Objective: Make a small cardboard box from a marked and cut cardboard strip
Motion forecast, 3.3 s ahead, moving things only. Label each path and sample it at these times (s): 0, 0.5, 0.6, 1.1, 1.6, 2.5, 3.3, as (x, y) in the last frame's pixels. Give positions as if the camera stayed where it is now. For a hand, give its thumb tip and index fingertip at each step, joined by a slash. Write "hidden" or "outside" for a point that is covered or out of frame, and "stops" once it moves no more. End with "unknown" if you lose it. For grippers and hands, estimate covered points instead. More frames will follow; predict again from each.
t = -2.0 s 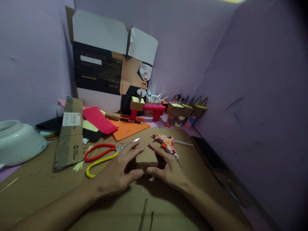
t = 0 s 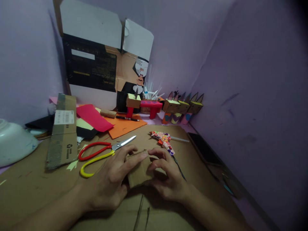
small brown cardboard box: (141, 170) (141, 172) (140, 173) (141, 175) (140, 170) (140, 158) (140, 158)
left hand: (120, 180)/(145, 156) (127, 179)/(153, 162) (128, 178)/(153, 163) (125, 182)/(152, 167) (128, 179)/(151, 165) (139, 174)/(130, 134) (137, 174)/(132, 136)
right hand: (151, 179)/(149, 173) (153, 176)/(151, 180) (153, 177)/(151, 175) (149, 180)/(146, 150) (148, 175)/(145, 148) (143, 173)/(144, 146) (148, 168)/(145, 145)

